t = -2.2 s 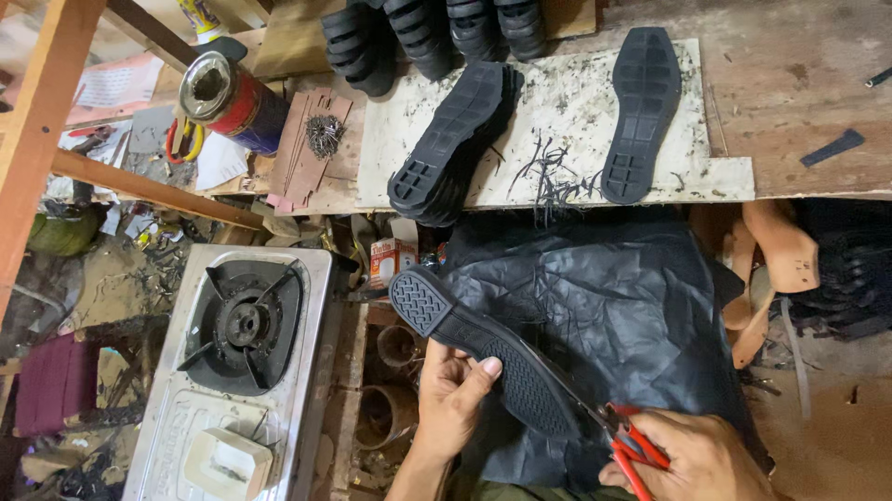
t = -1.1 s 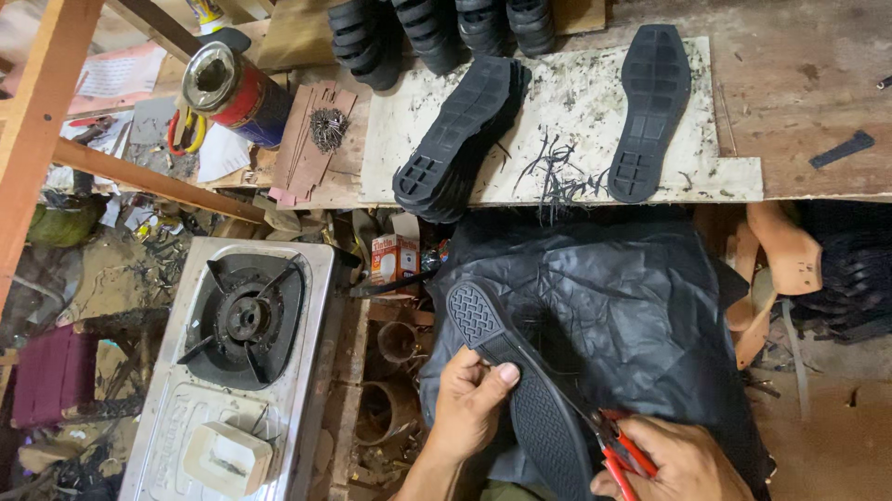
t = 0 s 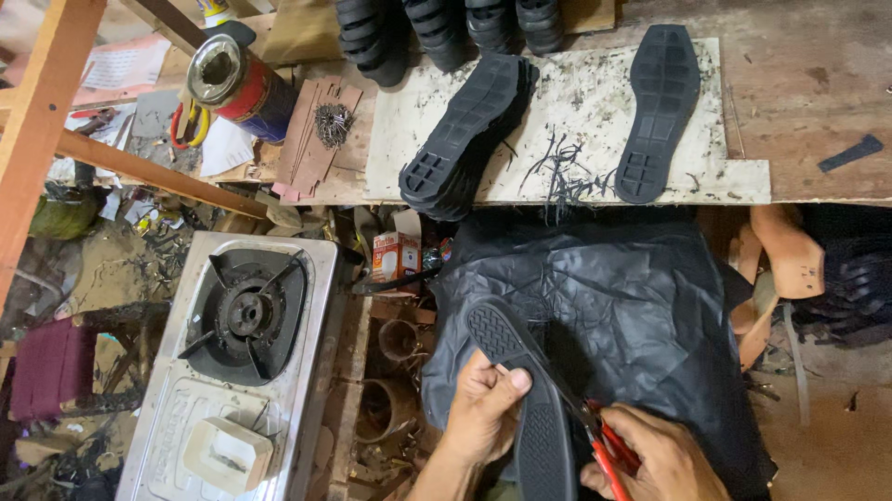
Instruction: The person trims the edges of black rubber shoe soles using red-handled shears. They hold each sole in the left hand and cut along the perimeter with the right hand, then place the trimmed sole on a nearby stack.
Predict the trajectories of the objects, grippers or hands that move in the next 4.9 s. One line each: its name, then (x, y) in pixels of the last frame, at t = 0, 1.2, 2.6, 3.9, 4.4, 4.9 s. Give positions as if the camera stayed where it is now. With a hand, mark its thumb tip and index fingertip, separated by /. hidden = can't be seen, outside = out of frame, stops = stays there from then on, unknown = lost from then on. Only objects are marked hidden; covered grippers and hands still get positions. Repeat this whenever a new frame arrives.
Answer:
red-handled shears: (590, 422) (599, 408) (630, 442) (611, 391) (633, 390) (620, 369)
black rubber shoe sole: (534, 390) (527, 379) (524, 417) (518, 425) (510, 412) (542, 186)
left hand: (522, 376)/(524, 346) (487, 356)/(498, 330) (517, 450)/(535, 410) (473, 363)/(558, 406) (516, 359)/(560, 371) (649, 210)/(580, 174)
right hand: (588, 466)/(592, 416) (584, 459)/(604, 392) outside/(640, 427) (611, 436)/(642, 385) (633, 440)/(657, 392) (618, 403)/(643, 378)

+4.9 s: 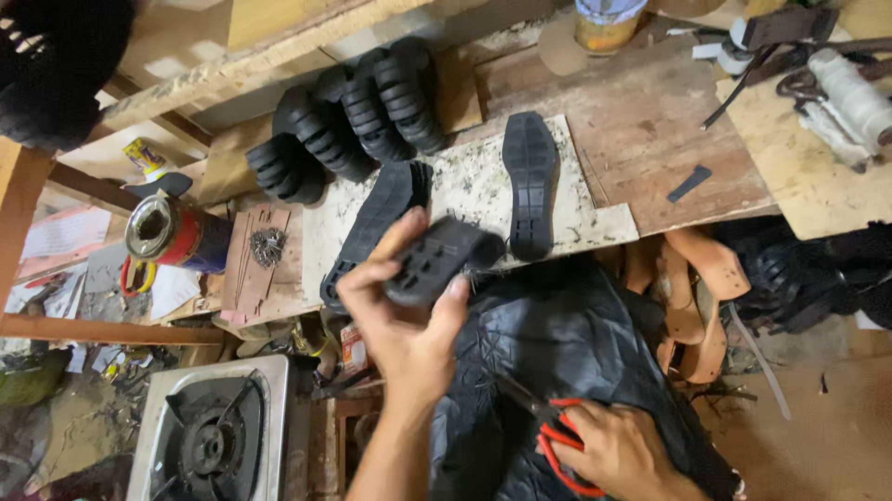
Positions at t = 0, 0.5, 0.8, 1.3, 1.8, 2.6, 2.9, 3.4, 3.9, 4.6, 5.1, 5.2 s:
red-handled shears: (544, 413) (547, 395) (548, 400) (552, 405) (547, 409) (571, 445) (575, 481) outside outside (554, 500) (573, 497) (577, 500)
black rubber shoe sole: (446, 257) (533, 165) (528, 168) (536, 170) (522, 186) stops
black rubber shoe sole: (372, 225) (372, 225) (372, 225) (372, 225) (388, 218) (427, 416) (396, 397) (383, 425) (411, 427) (431, 420) (453, 423) (452, 428)
left hand: (461, 287)/(399, 272) (550, 224)/(533, 210) (551, 225)/(534, 215) (566, 228)/(550, 216) (389, 238)/(363, 221) (418, 445)/(415, 418) (380, 453)/(375, 428) (382, 465)/(375, 442) (405, 470)/(398, 438) (418, 468)/(411, 426) (411, 451)/(412, 412) (416, 457)/(407, 415)
right hand: (548, 447)/(565, 416) (561, 429)/(564, 413) (554, 430)/(564, 392) (559, 433)/(568, 398) (559, 438)/(571, 416) (569, 486)/(573, 452) outside/(582, 475) outside outside/(544, 487) outside/(552, 497) outside outside

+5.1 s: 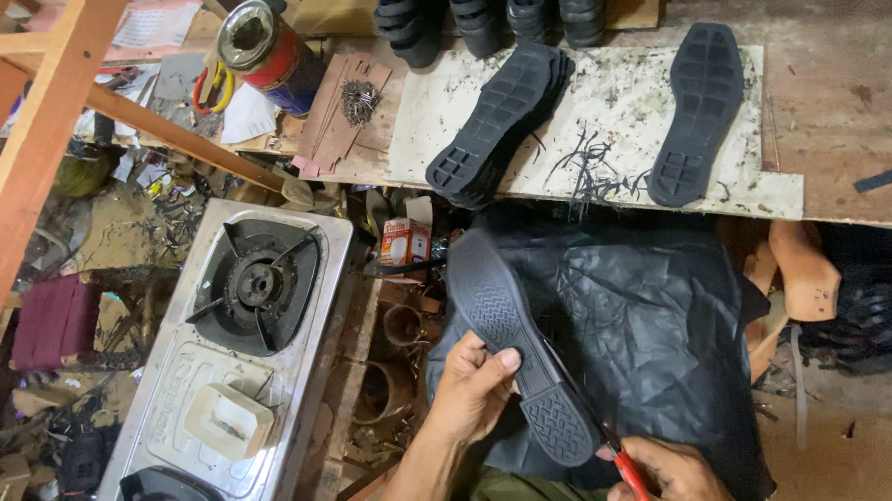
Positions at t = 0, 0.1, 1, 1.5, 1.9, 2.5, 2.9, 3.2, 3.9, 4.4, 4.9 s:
red-handled shears: (616, 448) (619, 453) (633, 438) (608, 420) (589, 414) (596, 426) (592, 429) (589, 432) (605, 429) (630, 443) (618, 463)
black rubber shoe sole: (519, 344) (514, 348) (545, 371) (506, 366) (538, 388) (543, 388) (550, 402) (543, 408) (527, 409) (499, 407) (509, 441)
left hand: (514, 356)/(518, 320) (520, 363)/(514, 321) (549, 381)/(550, 343) (498, 358)/(497, 324) (536, 394)/(538, 353) (511, 369)/(521, 337) (521, 383)/(531, 351) (514, 384)/(525, 353) (506, 389)/(519, 369) (484, 396)/(496, 376) (494, 438)/(504, 422)
right hand: (621, 492)/(610, 452) (624, 490)/(615, 457) (619, 463)/(609, 430) (626, 482)/(613, 452) (576, 461)/(590, 409) (586, 466)/(597, 425) (573, 477)/(595, 421) (578, 484)/(593, 428) (596, 481)/(604, 421) outside/(620, 438) outside/(623, 448)

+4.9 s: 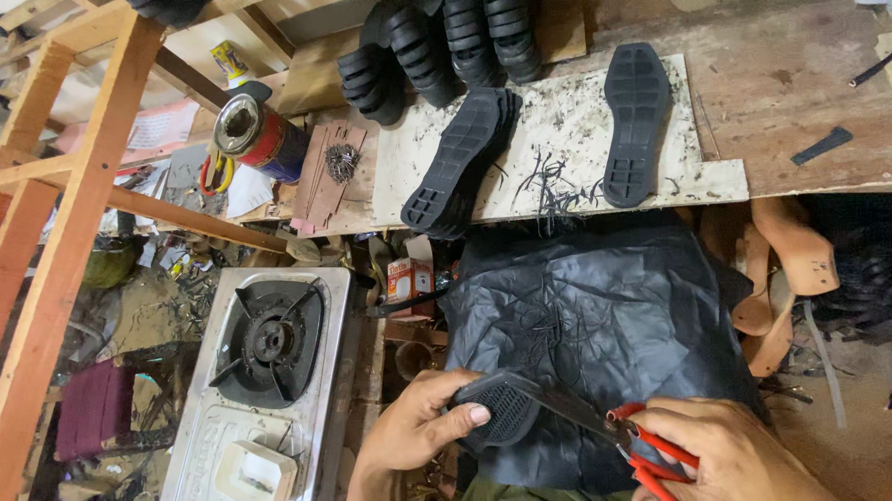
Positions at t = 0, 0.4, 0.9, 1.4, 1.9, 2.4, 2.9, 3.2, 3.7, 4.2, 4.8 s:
red-handled shears: (620, 433) (615, 429) (630, 431) (606, 347) (587, 405) (587, 419) (588, 417) (588, 414) (596, 420) (593, 416) (604, 416)
black rubber shoe sole: (499, 413) (501, 416) (501, 412) (553, 397) (431, 372) (428, 372) (432, 372) (433, 370) (436, 368) (452, 370) (460, 369)
left hand: (485, 413)/(496, 402) (487, 416)/(499, 404) (486, 411)/(501, 397) (559, 475)/(572, 440) (464, 387)/(469, 365) (453, 391)/(446, 362) (454, 389)/(449, 366) (456, 389)/(451, 365) (458, 388)/(450, 362) (476, 395)/(474, 365) (472, 405)/(472, 370)
right hand: (641, 495)/(625, 419) (629, 491)/(624, 412) (648, 483)/(650, 447) (587, 392)/(610, 398) (593, 460)/(602, 426) (600, 483)/(594, 407) (595, 477)/(590, 405) (593, 476)/(589, 404) (603, 480)/(606, 430) (598, 476)/(599, 412) (619, 476)/(612, 420)

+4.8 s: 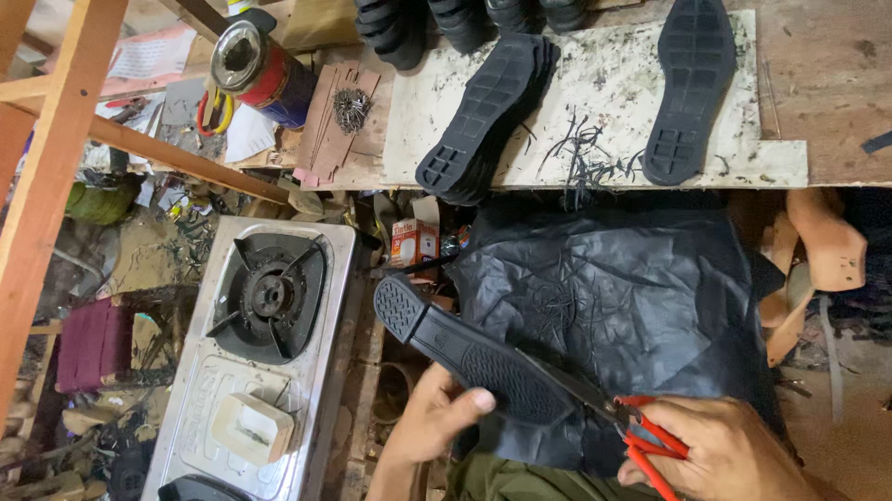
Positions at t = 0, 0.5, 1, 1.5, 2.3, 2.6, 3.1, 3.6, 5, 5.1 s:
red-handled shears: (622, 416) (596, 411) (593, 411) (589, 416) (598, 428) (595, 420) (579, 391) (590, 403) (639, 429) (641, 428)
black rubber shoe sole: (472, 355) (480, 353) (482, 354) (500, 374) (488, 367) (524, 379) (513, 382) (514, 386) (497, 410) (497, 410)
left hand: (483, 394)/(485, 356) (495, 373)/(482, 326) (477, 355)/(472, 329) (494, 365)/(491, 331) (476, 342)/(483, 325) (523, 363)/(522, 329) (472, 347)/(488, 318) (494, 384)/(508, 353) (486, 414)/(507, 376) (485, 416)/(506, 379)
right hand: (634, 480)/(630, 421) (603, 468)/(600, 402) (594, 468)/(597, 406) (591, 468)/(590, 417) (601, 469)/(598, 437) (592, 468)/(594, 436) (562, 444)/(579, 374) (587, 467)/(599, 386) (665, 484)/(668, 434) (671, 481)/(669, 424)

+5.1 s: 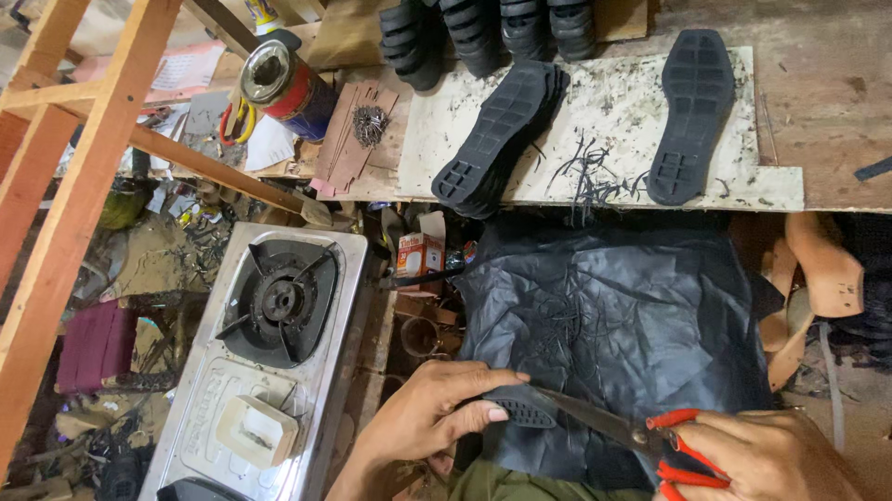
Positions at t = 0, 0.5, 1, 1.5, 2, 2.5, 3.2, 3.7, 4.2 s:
red-handled shears: (647, 438) (622, 427) (628, 432) (639, 451) (667, 428) (627, 392) (657, 368) (637, 369) (639, 359)
black rubber shoe sole: (513, 409) (540, 404) (543, 412) (537, 426) (519, 401) (507, 391) (551, 379) (744, 73) (771, 72)
left hand: (502, 414)/(521, 380) (517, 413)/(533, 376) (523, 421)/(541, 386) (520, 432)/(537, 397) (515, 450)/(514, 356) (459, 328)/(518, 312) (551, 399)/(530, 316) (739, 137)/(689, 88) (752, 170)/(733, 136)
right hand: (677, 490)/(674, 435) outside/(627, 406) outside/(633, 408) outside/(653, 449) (691, 499)/(687, 442) (616, 445)/(643, 385) (631, 394)/(669, 383) (636, 398)/(659, 373) (642, 387)/(663, 356)

